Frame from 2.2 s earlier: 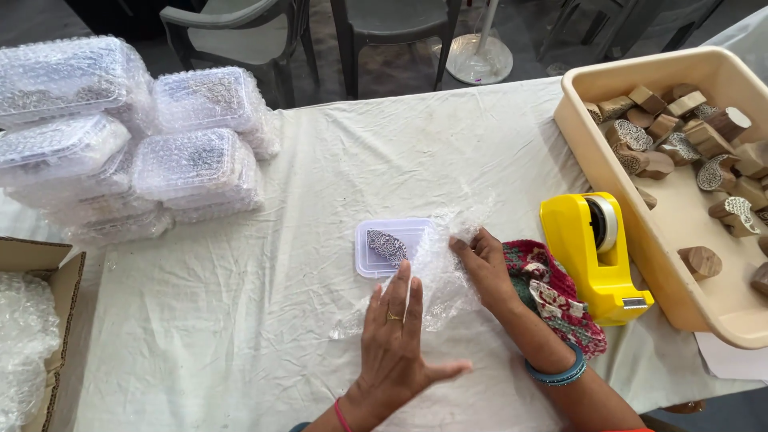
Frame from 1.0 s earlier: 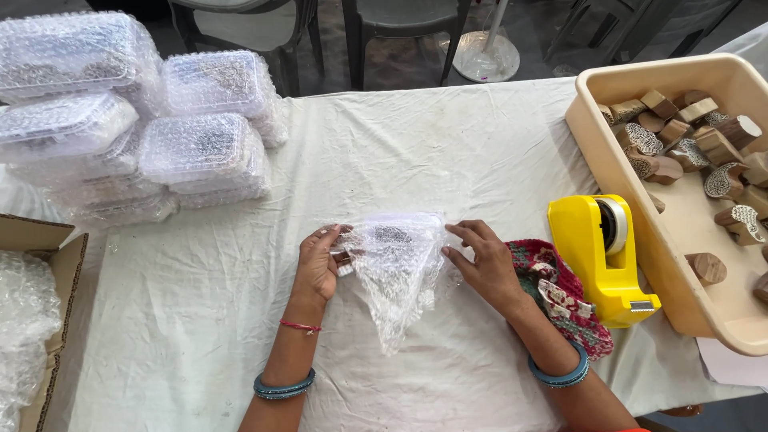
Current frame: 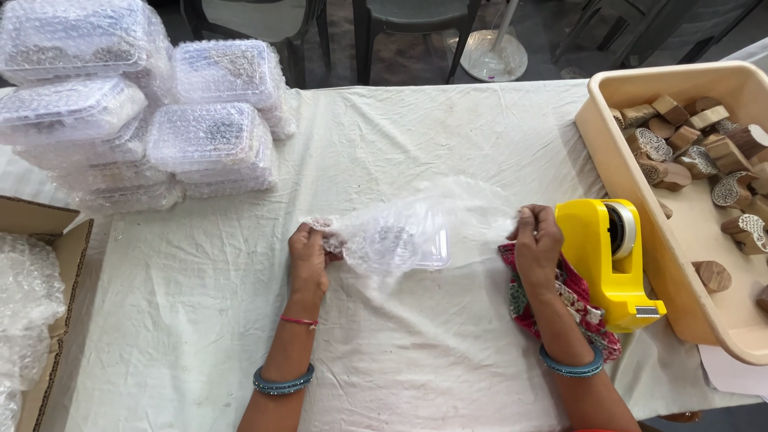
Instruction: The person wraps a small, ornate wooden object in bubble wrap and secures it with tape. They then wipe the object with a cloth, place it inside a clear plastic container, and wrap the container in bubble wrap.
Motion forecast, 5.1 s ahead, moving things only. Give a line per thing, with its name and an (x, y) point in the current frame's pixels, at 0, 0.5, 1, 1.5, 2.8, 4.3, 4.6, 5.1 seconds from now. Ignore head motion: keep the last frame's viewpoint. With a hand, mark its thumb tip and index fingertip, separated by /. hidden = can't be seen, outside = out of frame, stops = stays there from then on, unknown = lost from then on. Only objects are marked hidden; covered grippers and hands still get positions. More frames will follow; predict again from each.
bubble wrap sheet: (414, 230) (410, 234) (387, 260) (391, 252) (383, 257) (391, 252) (393, 255) (397, 249)
left hand: (322, 223)/(328, 225) (327, 223)/(331, 224) (291, 212)/(323, 206) (319, 233)/(296, 205) (340, 257)/(355, 211) (353, 201)/(355, 187) (345, 181)/(343, 169) (376, 231)/(375, 199)
right hand: (522, 210)/(518, 215) (516, 223)/(522, 202) (428, 283)/(425, 271) (420, 273)/(423, 232) (416, 226)/(415, 217) (397, 263)/(409, 210) (398, 264)/(410, 210) (407, 281)/(418, 210)

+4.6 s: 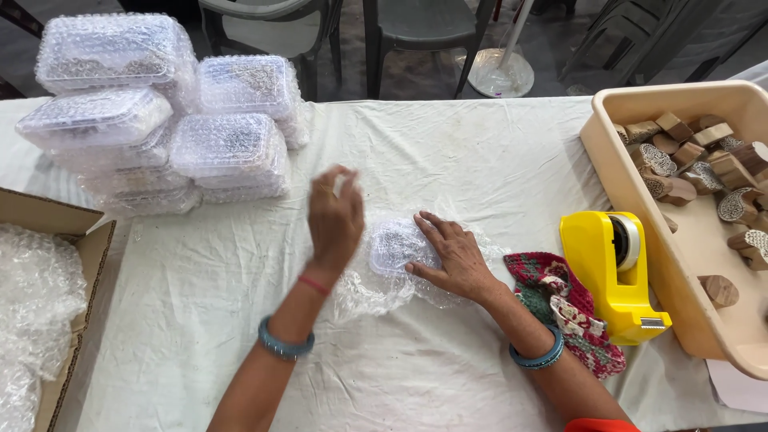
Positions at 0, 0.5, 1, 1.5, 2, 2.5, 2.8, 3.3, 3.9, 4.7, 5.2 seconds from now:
left hand: (358, 186)/(355, 174) (386, 236)/(385, 205) (412, 250)/(423, 227) (404, 294)/(398, 222) (389, 316)/(385, 221) (397, 277)/(386, 221) (372, 291)/(366, 211) (390, 257)/(391, 233) (398, 283)/(391, 206) (341, 257)/(326, 223) (379, 314)/(356, 268)
right hand: (407, 269)/(419, 216) (414, 286)/(426, 216) (421, 296)/(426, 220) (458, 227)/(475, 202) (417, 279)/(426, 220) (418, 274)/(425, 227) (421, 290)/(434, 212) (425, 290)/(434, 213) (428, 288)/(438, 211) (467, 253)/(468, 223) (472, 281)/(483, 234)

